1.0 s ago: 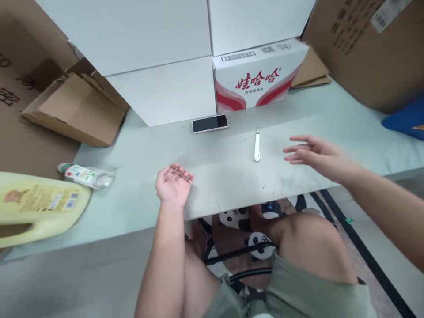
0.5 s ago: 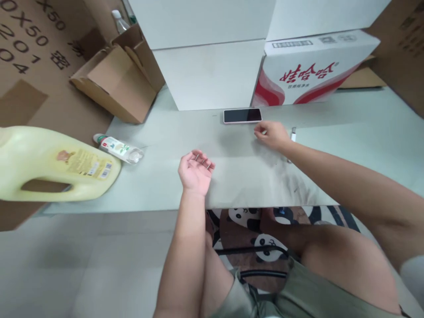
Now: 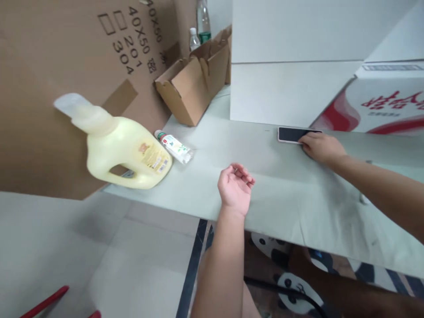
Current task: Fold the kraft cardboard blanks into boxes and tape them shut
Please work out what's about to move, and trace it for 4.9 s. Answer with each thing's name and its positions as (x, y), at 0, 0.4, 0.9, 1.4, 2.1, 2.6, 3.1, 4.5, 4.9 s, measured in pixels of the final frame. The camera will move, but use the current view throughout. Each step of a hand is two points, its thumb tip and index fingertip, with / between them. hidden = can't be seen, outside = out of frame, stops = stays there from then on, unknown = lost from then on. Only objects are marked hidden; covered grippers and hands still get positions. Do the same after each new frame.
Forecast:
small kraft cardboard box: (187, 91) (187, 91) (183, 91) (274, 164) (305, 181) (305, 180) (303, 182) (317, 175) (287, 204)
left hand: (232, 166)/(240, 168) (207, 171)/(212, 172) (201, 170)/(206, 171) (201, 173)/(212, 166) (264, 182)/(265, 174) (287, 174)/(274, 165) (284, 176)/(285, 167) (312, 207)/(294, 223) (285, 174)/(270, 160)
right hand: (301, 144)/(298, 145) (252, 135)/(249, 131) (166, 110)/(179, 106) (356, 163)/(353, 180) (419, 225)/(391, 194) (394, 203)/outside (390, 208)/(374, 187) (409, 214)/(392, 200) (356, 239)/(333, 226)

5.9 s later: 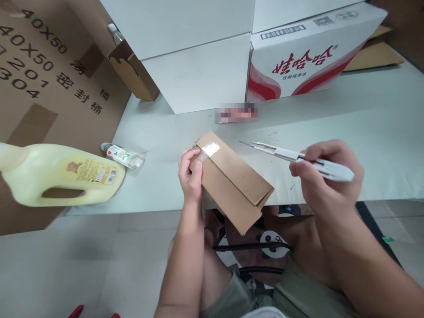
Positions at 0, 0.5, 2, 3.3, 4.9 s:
small kraft cardboard box: (232, 183) (233, 180) (235, 179) (223, 158) (237, 167)
white utility knife: (301, 159) (248, 185) (244, 184) (290, 145) (290, 145)
left hand: (199, 160)/(200, 153) (206, 163)/(205, 155) (206, 163)/(206, 158) unknown
right hand: (290, 164)/(295, 162) (247, 189)/(238, 184) (244, 190)/(239, 190) (269, 171)/(257, 145) (301, 152)/(299, 157)

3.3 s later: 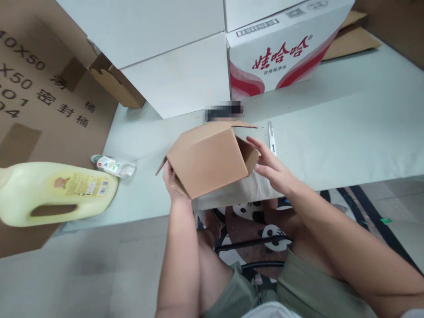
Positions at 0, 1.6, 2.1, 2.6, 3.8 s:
small kraft cardboard box: (209, 159) (226, 165) (244, 194) (251, 183) hidden
right hand: (253, 167)/(242, 142) (283, 145)/(283, 150) (263, 160)/(266, 154) (284, 129)/(267, 145) unknown

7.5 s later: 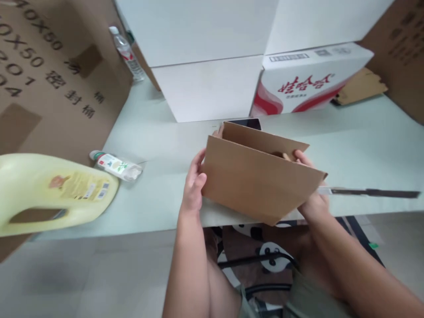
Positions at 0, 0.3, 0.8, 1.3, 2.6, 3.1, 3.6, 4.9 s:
small kraft cardboard box: (260, 175) (315, 165) (365, 177) (325, 187) (314, 147) (346, 170) (285, 188) (339, 204)
white utility knife: (335, 191) (368, 181) outside (371, 191) (365, 216) (402, 206) (396, 186) (339, 198)
left hand: (202, 174)/(204, 153) (222, 175)/(211, 158) (236, 185)/(238, 174) (244, 194)/(225, 170) (227, 167)/(234, 169) (257, 197)/(256, 205) (233, 178)/(221, 163) (280, 196)/(263, 171)
right hand: (295, 177)/(290, 162) (316, 178)/(295, 172) (370, 188)/(325, 182) (316, 185)/(329, 153) (309, 208)/(304, 178) (338, 195)/(321, 199) (339, 180)/(341, 179) (344, 204)/(340, 204)

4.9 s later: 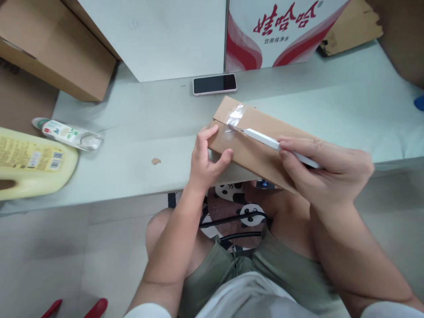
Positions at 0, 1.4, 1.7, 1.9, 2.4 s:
small kraft cardboard box: (262, 144) (266, 143) (266, 142) (248, 128) (212, 93)
white utility knife: (275, 144) (281, 145) (328, 116) (343, 87) (279, 124)
left hand: (232, 153)/(217, 129) (232, 148)/(218, 126) (226, 146)/(211, 124) (199, 133)/(189, 117) (168, 127)/(167, 125)
right hand: (283, 153)/(276, 151) (288, 152)/(279, 152) (349, 137)/(347, 124) (336, 122)/(325, 110) (283, 130)/(267, 128)

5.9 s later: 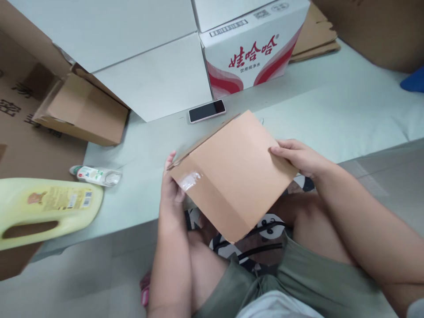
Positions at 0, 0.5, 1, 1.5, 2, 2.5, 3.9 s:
small kraft cardboard box: (233, 175) (225, 167) (219, 162) (218, 161) (217, 138) (357, 88) (283, 48)
white utility knife: (262, 122) (262, 122) (262, 122) (262, 122) (262, 122) (262, 122) (245, 144)
left hand: (174, 160)/(175, 155) (185, 162)/(186, 161) (175, 163)/(179, 156) (169, 171)/(167, 165) (181, 158)/(183, 154) (181, 168)/(180, 163) (143, 179)/(148, 175)
right hand: (266, 149)/(264, 156) (260, 160)/(261, 157) (263, 156)/(259, 153) (270, 147)/(269, 136) (261, 154)/(256, 147) (345, 145)/(366, 147) (242, 148)/(248, 147)

